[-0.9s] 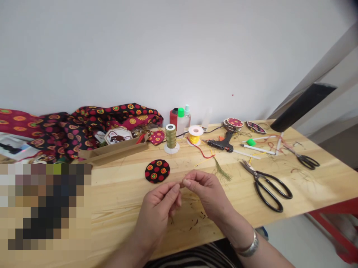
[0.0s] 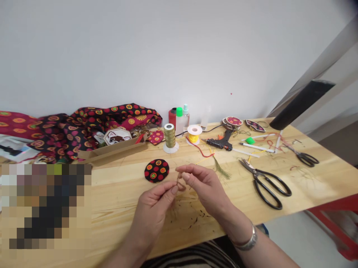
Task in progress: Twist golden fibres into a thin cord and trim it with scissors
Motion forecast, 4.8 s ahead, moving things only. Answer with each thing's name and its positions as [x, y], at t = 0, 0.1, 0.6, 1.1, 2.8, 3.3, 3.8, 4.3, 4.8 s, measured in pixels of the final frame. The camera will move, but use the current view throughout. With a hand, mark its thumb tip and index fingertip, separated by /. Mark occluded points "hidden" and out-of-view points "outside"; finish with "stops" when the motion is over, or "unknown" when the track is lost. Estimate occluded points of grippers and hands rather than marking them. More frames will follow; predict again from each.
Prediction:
thin golden fibre cord: [178, 182] [177, 182] [171, 177] [169, 181] [146, 187] [157, 195] [156, 185] [152, 180] [166, 179]
spool of golden thread: [170, 137] [170, 137] [170, 137] [170, 137] [170, 137] [169, 140] [176, 135] [180, 135] [180, 135]
left hand: [179, 187]/[183, 185] [176, 186]/[181, 185] [171, 179]/[173, 177] [167, 177]/[166, 175] [136, 184]/[138, 191] [152, 193]/[152, 197] [154, 188]/[154, 191] [157, 179]/[156, 175] [161, 175]/[160, 173]
right hand: [181, 174]/[177, 172] [185, 170]/[178, 164] [174, 180]/[164, 176] [173, 182]/[166, 185] unknown

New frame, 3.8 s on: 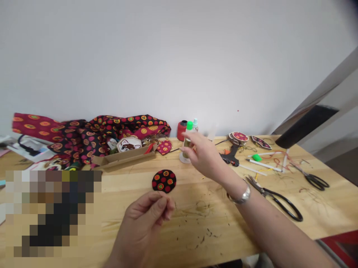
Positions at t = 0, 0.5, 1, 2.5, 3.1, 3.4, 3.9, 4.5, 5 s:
thin golden fibre cord: [171, 199] [167, 194] [179, 193] [199, 205] [196, 207] [197, 212] [198, 206] [193, 201] [197, 212]
left hand: [169, 202]/[169, 206] [171, 193]/[171, 189] [174, 189]/[173, 187] [166, 187]/[173, 176] [193, 213]/[203, 205] [192, 215]/[199, 220] [194, 210]/[199, 208] [192, 203]/[194, 202] [196, 213]/[201, 208]
right hand: [183, 149]/[181, 136] [168, 193]/[156, 196] [185, 191]/[188, 202] [201, 200]/[202, 210] [200, 206]/[198, 217] [201, 210]/[203, 221] [210, 198]/[204, 200] [259, 198]/[255, 191] [197, 212]/[192, 204]

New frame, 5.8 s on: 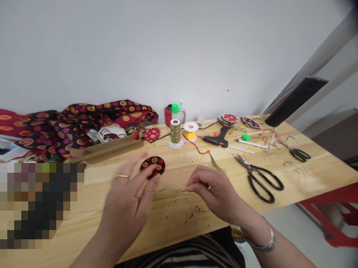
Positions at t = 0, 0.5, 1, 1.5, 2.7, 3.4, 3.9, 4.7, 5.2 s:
thin golden fibre cord: [180, 190] [183, 192] [182, 194] [178, 190] [175, 191] [171, 192] [156, 193] [159, 197] [155, 197]
large black scissors: [256, 174] [256, 174] [256, 174] hidden [201, 207] [200, 207] [243, 175] [251, 171] [251, 171]
left hand: [157, 180]/[162, 167] [184, 189]/[191, 197] [183, 191]/[183, 197] [177, 185]/[179, 189] [180, 189]/[182, 189] [177, 187]/[177, 186] [159, 178]/[159, 179] [160, 180]/[162, 181] [156, 179]/[159, 182]
right hand: [189, 184]/[190, 192] [187, 188]/[188, 197] [201, 178]/[197, 174] unknown

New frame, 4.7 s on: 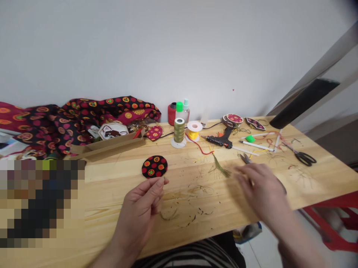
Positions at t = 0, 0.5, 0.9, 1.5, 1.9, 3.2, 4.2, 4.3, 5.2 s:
thin golden fibre cord: [163, 198] [158, 198] [170, 189] [169, 188] [166, 188] [169, 185] [174, 185] [174, 185] [173, 192]
left hand: [164, 180]/[165, 182] [159, 180]/[162, 182] [171, 185]/[176, 187] [172, 181]/[177, 184] [169, 181]/[173, 182] [172, 178]/[175, 181] [174, 180]/[179, 181] stops
right hand: [237, 174]/[236, 174] [186, 193]/[185, 198] [190, 186]/[189, 193] [183, 194]/[180, 200] [185, 190]/[180, 194] [181, 198]/[175, 204] [179, 191]/[175, 199] [179, 191]/[176, 201] [177, 202]/[175, 216]

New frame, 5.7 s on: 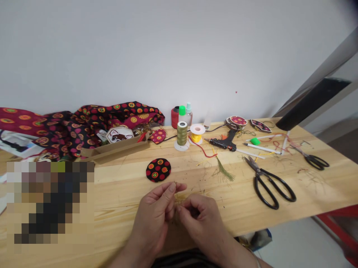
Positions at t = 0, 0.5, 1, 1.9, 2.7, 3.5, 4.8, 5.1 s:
thin golden fibre cord: [176, 195] [177, 195] [185, 194] [190, 191] [178, 179] [173, 177] [191, 193] [190, 191]
left hand: [177, 183]/[182, 186] [178, 183]/[183, 185] [186, 189]/[187, 199] [192, 194]/[194, 199] [176, 181]/[177, 177] [158, 168]/[160, 164] [183, 203]/[200, 194] [182, 197]/[192, 195]
right hand: [182, 209]/[179, 222] [183, 209]/[180, 222] [188, 195]/[186, 183] [192, 183]/[195, 192] [179, 177]/[168, 169] [193, 180]/[188, 186] [194, 195]/[194, 206] [200, 185]/[197, 191]

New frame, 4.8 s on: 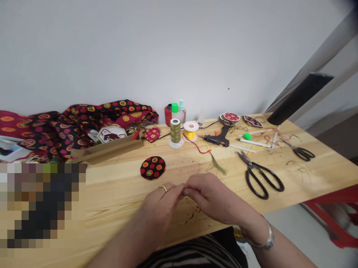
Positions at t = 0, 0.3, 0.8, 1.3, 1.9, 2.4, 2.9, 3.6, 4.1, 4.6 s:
thin golden fibre cord: [183, 188] [183, 186] [174, 183] [175, 183] [174, 189] [175, 187] [173, 185] [171, 187] [175, 192] [174, 191]
large black scissors: [257, 170] [257, 170] [256, 170] [256, 170] [256, 170] [256, 170] [258, 171] [205, 215] [200, 210] [200, 210]
left hand: [177, 198]/[193, 189] [175, 192]/[185, 190] [174, 184]/[176, 182] [174, 184]/[176, 182] [174, 192]/[177, 189] [177, 186]/[178, 186] [173, 185]/[174, 184] [172, 185]/[174, 184] [178, 190]/[182, 185] [177, 191]/[182, 186]
right hand: [186, 190]/[187, 201] [193, 180]/[190, 186] [259, 171]/[263, 170] [251, 171]/[251, 168] [211, 157]/[205, 158] [263, 174]/[262, 170] [261, 181]/[262, 175] [202, 244]/[201, 231] [194, 227]/[197, 226] [195, 223]/[198, 226]

